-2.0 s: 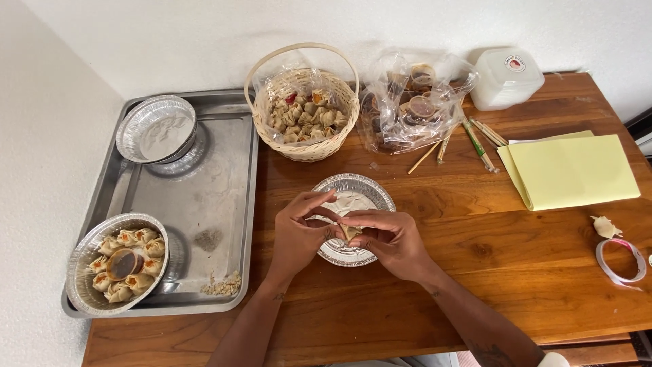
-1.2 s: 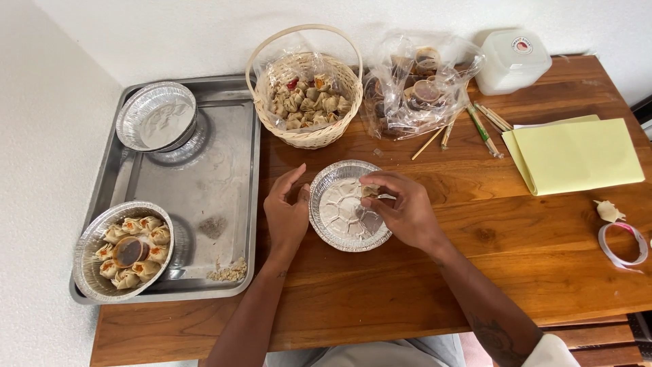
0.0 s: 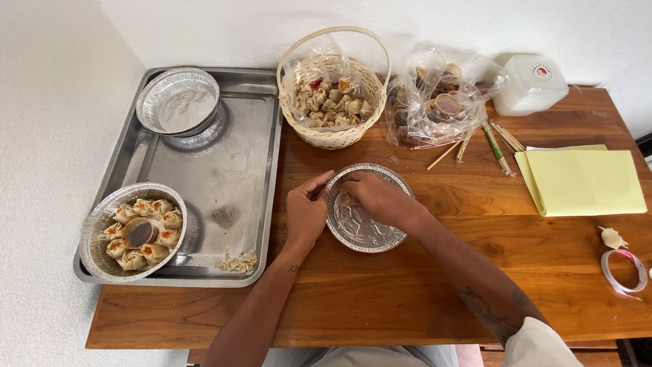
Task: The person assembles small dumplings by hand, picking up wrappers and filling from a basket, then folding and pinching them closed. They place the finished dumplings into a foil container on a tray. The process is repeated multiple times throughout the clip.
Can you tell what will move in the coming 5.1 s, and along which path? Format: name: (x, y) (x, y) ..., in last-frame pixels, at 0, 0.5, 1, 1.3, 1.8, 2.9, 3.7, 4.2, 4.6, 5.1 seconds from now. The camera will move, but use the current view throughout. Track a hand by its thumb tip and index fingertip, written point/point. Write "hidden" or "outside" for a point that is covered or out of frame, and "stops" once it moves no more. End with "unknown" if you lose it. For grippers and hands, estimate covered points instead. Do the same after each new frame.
dumpling with orange topping: (345, 86) (345, 86) (345, 86) (345, 86) (345, 86) (345, 86) (345, 86) (345, 86) (346, 95) (348, 112)
left hand: (328, 192)/(334, 169) (329, 194)/(339, 176) (315, 180)/(307, 161) (328, 177)/(307, 163) (340, 175)/(334, 165) (332, 182)/(335, 171) (342, 186)/(344, 170) (343, 187)/(346, 168) (340, 187)/(345, 167) (342, 181)/(344, 165)
right hand: (351, 205)/(344, 197) (353, 195)/(341, 195) (402, 185)/(387, 183) (417, 179)/(424, 169) (405, 190)/(409, 182) (414, 189)/(416, 192) (408, 186)/(406, 178) (349, 88)/(354, 85) (344, 86)/(342, 83) (347, 122)/(345, 102)

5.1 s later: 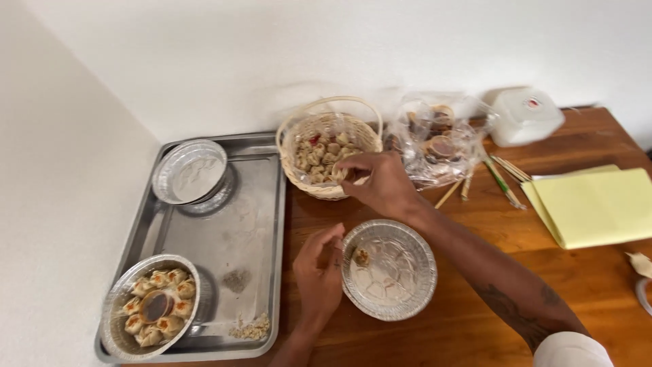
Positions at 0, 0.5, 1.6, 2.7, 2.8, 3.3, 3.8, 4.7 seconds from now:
dumpling with orange topping: (340, 173) (366, 249) (345, 230) (383, 256) (384, 257) (387, 263) (389, 274) (348, 239)
left hand: (342, 242)/(342, 225) (362, 261)/(352, 228) (346, 239)/(338, 222) (377, 264)/(370, 243) (379, 264)/(370, 238) (389, 274)/(384, 242) (398, 287)/(388, 262) (355, 242)/(348, 231)
right hand: (342, 183)/(337, 165) (372, 265)/(356, 217) (377, 246)/(386, 202) (398, 259)/(398, 247) (396, 262)/(396, 246) (398, 259)/(395, 254) (398, 262)/(396, 263) (382, 293)/(382, 289)

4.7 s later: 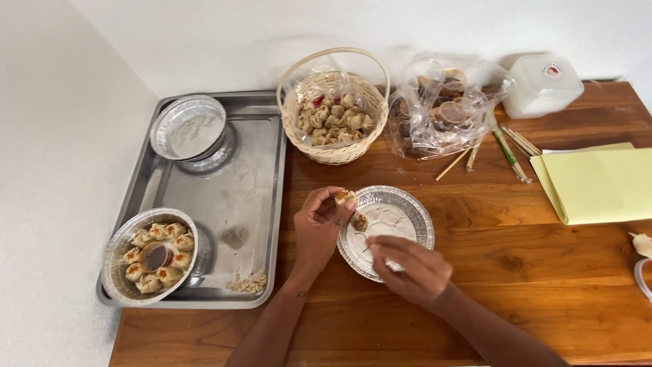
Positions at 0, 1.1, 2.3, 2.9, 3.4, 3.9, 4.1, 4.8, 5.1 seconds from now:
dumpling with orange topping: (345, 199) (336, 194) (342, 196) (343, 197) (350, 204) (345, 204) (349, 205) (364, 220) (367, 222)
left hand: (353, 202)/(346, 192) (344, 199)/(334, 187) (350, 200)/(339, 189) (352, 204)/(339, 190) (361, 212)/(343, 193) (360, 214)/(338, 198) (363, 217)/(341, 199) (373, 235)/(359, 206) (376, 239)/(365, 212)
right hand: (375, 253)/(376, 248) (251, 286)/(243, 298) (241, 286)/(240, 290) (258, 283)/(257, 293) (246, 283)/(236, 284) (244, 285)/(237, 289) (257, 292)/(239, 301) (395, 233)/(380, 226) (397, 239)/(386, 227)

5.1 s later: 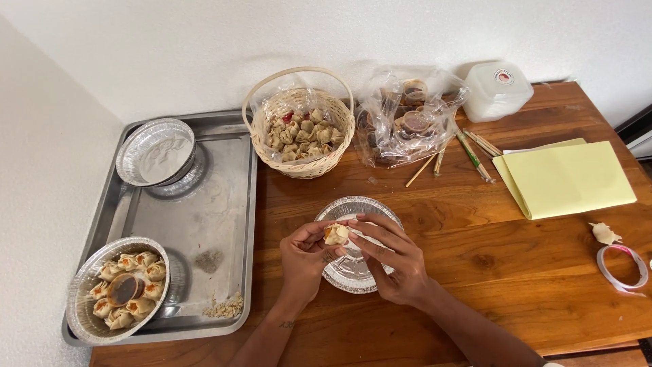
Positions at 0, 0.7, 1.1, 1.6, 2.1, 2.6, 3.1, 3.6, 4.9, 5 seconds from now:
dumpling with orange topping: (336, 234) (339, 237) (348, 227) (351, 237) (354, 248) (356, 249) (353, 242) (351, 237) stops
left hand: (347, 250)/(336, 224) (357, 251)/(343, 225) (355, 242)/(343, 214) (360, 250)/(346, 228) (359, 260)/(350, 233) (354, 258)/(346, 241) (354, 254)/(343, 243) (353, 249)/(341, 232) (354, 246)/(343, 235) (357, 245)/(345, 236)
right hand: (366, 248)/(352, 238) (366, 248)/(351, 237) (357, 239)/(358, 225) (359, 244)/(356, 226) (361, 258)/(352, 233) (358, 259)/(349, 233) (361, 251)/(357, 230) (359, 249)/(361, 226) stops

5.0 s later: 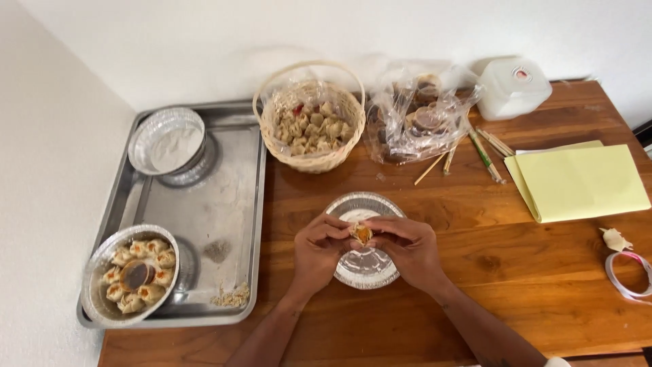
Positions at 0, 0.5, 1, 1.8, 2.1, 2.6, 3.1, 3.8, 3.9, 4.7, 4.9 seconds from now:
left hand: (362, 242)/(351, 232) (359, 242)/(350, 231) (354, 237)/(346, 222) (354, 240)/(348, 222) (353, 241)/(345, 222) (351, 242)/(345, 222) (356, 245)/(345, 229) (355, 255)/(347, 229) (352, 249)/(344, 229) (357, 243)/(347, 231) (357, 241)/(348, 231)

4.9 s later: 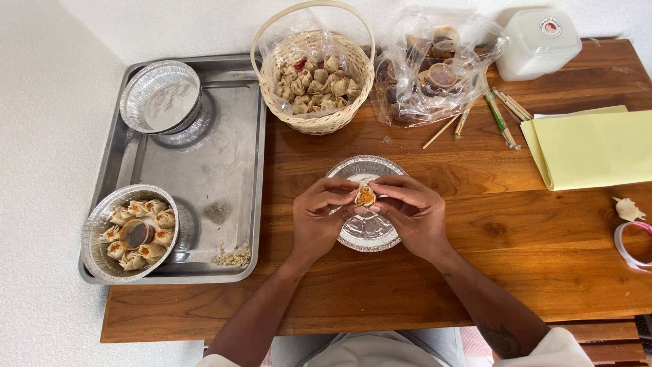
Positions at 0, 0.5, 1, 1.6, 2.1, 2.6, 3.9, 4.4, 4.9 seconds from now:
dumpling with orange topping: (365, 196) (368, 198) (369, 197) (372, 208) (369, 200) (370, 202) (368, 203) (365, 196) (368, 195)
left hand: (364, 206)/(355, 195) (367, 207)/(360, 198) (369, 204)/(361, 199) (367, 212)/(360, 181) (366, 210)/(359, 195) stops
right hand: (370, 205)/(373, 184) (369, 207)/(374, 184) (370, 207)/(374, 186) (373, 218)/(375, 194) (378, 207)/(380, 182) (377, 211)/(378, 191) (373, 210)/(375, 194) (377, 208)/(379, 198) (371, 210)/(377, 201)

